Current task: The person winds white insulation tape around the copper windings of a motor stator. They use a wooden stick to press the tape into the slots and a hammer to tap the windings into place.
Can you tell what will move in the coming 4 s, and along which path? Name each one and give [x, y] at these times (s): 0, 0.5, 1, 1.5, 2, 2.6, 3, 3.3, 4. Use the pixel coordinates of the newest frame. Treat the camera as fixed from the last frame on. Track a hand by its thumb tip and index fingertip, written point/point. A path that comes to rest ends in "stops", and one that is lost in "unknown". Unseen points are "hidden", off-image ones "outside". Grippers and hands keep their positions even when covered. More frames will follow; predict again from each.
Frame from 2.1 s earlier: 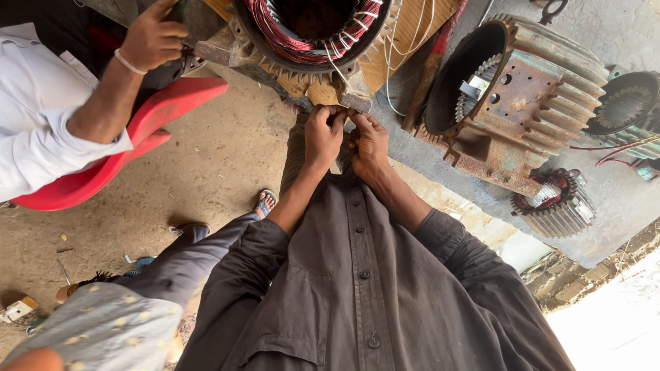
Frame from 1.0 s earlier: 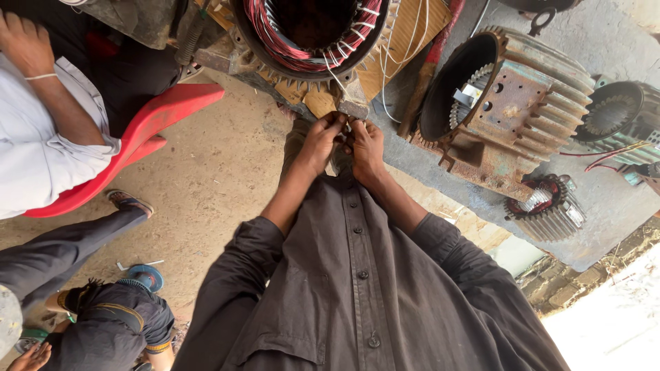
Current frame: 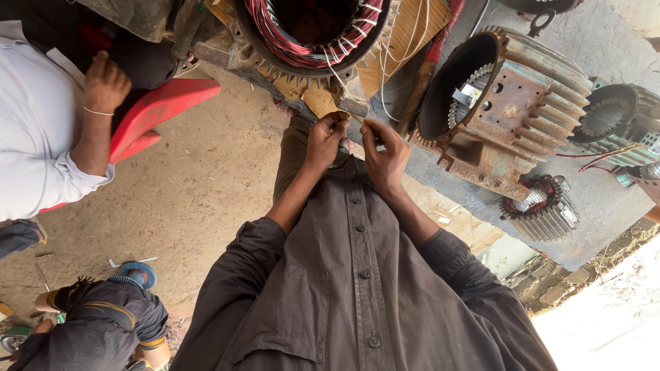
white binding tape: [344, 91] [344, 94] [344, 91] [344, 91] [343, 88] [344, 90] [346, 87] [345, 80] [342, 71]
left hand: [347, 119]/[351, 117] [345, 121]/[345, 120] [344, 122]/[342, 119] [343, 121]/[342, 116] [347, 122]/[347, 118] [349, 120]/[350, 115] [345, 115]/[350, 112] [349, 112]/[353, 110] [338, 87]/[298, 68]
right hand: [364, 129]/[367, 121] [359, 129]/[361, 124] [366, 120]/[361, 121] [358, 130]/[357, 124] [361, 129]/[360, 123] [358, 121]/[361, 117] [365, 93]/[372, 92] [352, 87]/[358, 88] [351, 75]/[356, 77]

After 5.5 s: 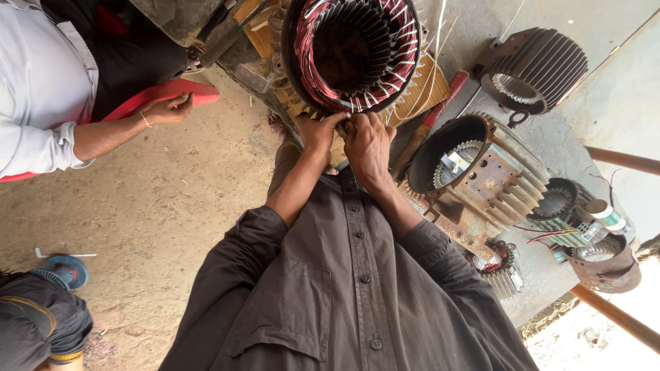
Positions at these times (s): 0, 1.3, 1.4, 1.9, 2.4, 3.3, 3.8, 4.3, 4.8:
white binding tape: [352, 109] [364, 109] [364, 108] [365, 114] [365, 122] [341, 106] [345, 113] [349, 116] [350, 115]
left hand: [346, 112]/[337, 114] [362, 109]/[301, 116] [362, 109]/[302, 113] [361, 116]/[325, 86] [321, 125]/[309, 117] [315, 92]/[311, 89] [327, 120]/[328, 101] [342, 120]/[340, 89] [347, 127]/[346, 89]
right hand: [351, 126]/[355, 126] [357, 100]/[365, 96] [358, 99]/[365, 96] [367, 101]/[371, 96] [357, 99]/[372, 95] [364, 106]/[371, 104] [356, 103]/[363, 119] [356, 107]/[361, 121] [358, 109]/[359, 109]

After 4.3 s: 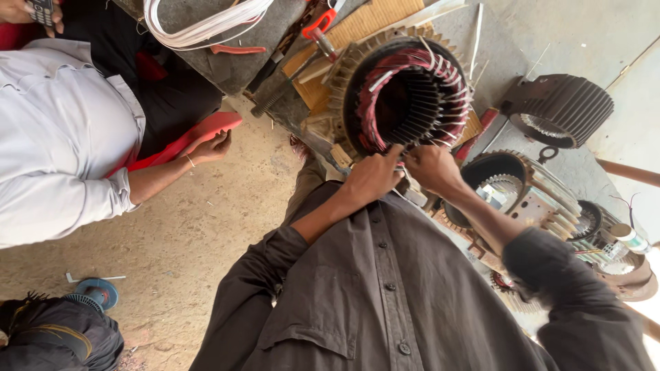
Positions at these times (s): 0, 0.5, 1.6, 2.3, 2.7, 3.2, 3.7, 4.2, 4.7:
white binding tape: [403, 167] [406, 167] [399, 168] [403, 167] [394, 172] [406, 166] [415, 161] stops
left hand: [400, 173]/[397, 145] [402, 177]/[401, 144] [398, 177]/[399, 144] [393, 180]/[398, 143] [396, 181]/[397, 146] [398, 178]/[400, 145] [406, 169]/[402, 164] [405, 161]/[403, 160] [408, 160]/[408, 156]
right hand: [409, 157]/[411, 167] [415, 163]/[414, 161] [409, 154]/[413, 154] [414, 157]/[422, 163] [409, 169]/[415, 154] [411, 155]/[411, 151] [420, 147]/[434, 152] [413, 143]/[417, 157] [418, 156]/[411, 161]

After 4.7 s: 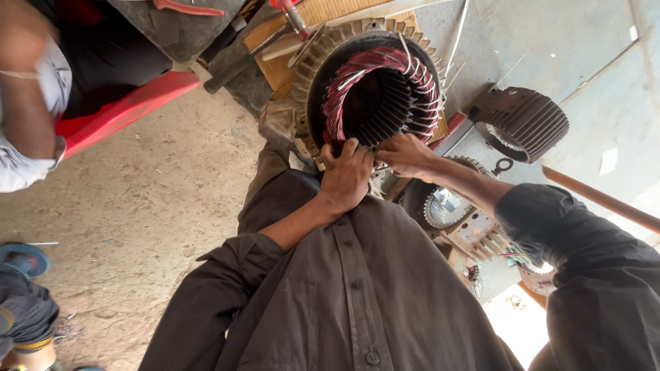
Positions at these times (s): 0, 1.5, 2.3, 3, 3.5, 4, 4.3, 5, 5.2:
right hand: [380, 157]/[373, 160] [368, 149]/[382, 143] [366, 148]/[379, 146] [394, 163]/[396, 150] [386, 145]/[396, 141] [381, 149]/[380, 142] [388, 144]/[389, 144] [388, 167]/[397, 152] [382, 158]/[389, 147]

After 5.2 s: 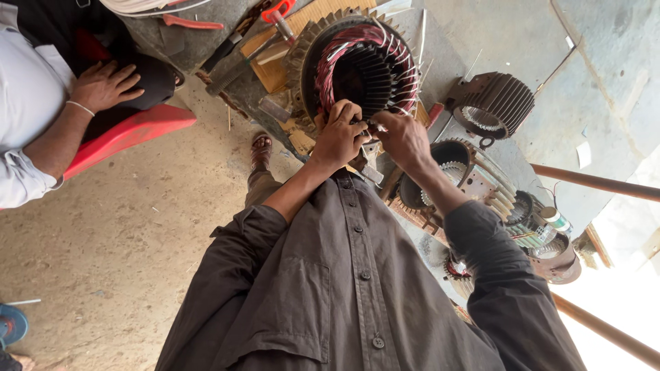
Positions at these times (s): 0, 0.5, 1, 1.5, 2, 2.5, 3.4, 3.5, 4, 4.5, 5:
left hand: [366, 140]/[363, 129] [370, 138]/[367, 128] [380, 138]/[369, 129] [377, 142]/[361, 124] [372, 139]/[362, 121] [370, 144]/[358, 130] [368, 140]/[373, 121] [373, 136]/[378, 115] [371, 135]/[371, 120] [372, 138]/[372, 124] [372, 139]/[370, 127]
right hand: [373, 130]/[378, 120] [365, 124]/[389, 119] [374, 124]/[380, 120] [378, 124]/[386, 125] [373, 127]/[380, 126] [371, 119]/[368, 110] [383, 119]/[381, 118] [379, 116]/[379, 116] [378, 119]/[382, 116] [380, 123]/[385, 122] [363, 130]/[385, 126]

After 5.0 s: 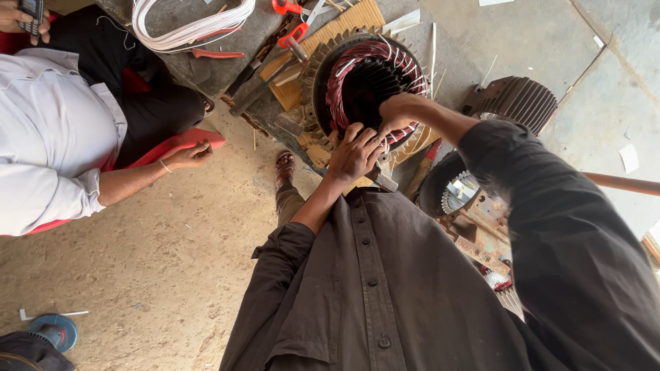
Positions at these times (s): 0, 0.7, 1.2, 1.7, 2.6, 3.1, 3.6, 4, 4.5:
left hand: [386, 148]/[383, 137] [385, 147]/[383, 132] [382, 150]/[380, 135] [392, 145]/[383, 132] [391, 144]/[379, 139] [394, 142]/[380, 130] [389, 150]/[387, 136] [393, 149]/[391, 135] [398, 137]/[386, 128]
right hand: [377, 141]/[399, 136] [390, 126]/[403, 129] [371, 131]/[385, 136] [382, 139]/[393, 131] [377, 118]/[382, 112] [386, 121]/[384, 102] [391, 168]/[405, 156] [393, 174]/[406, 154] [393, 164]/[404, 153]

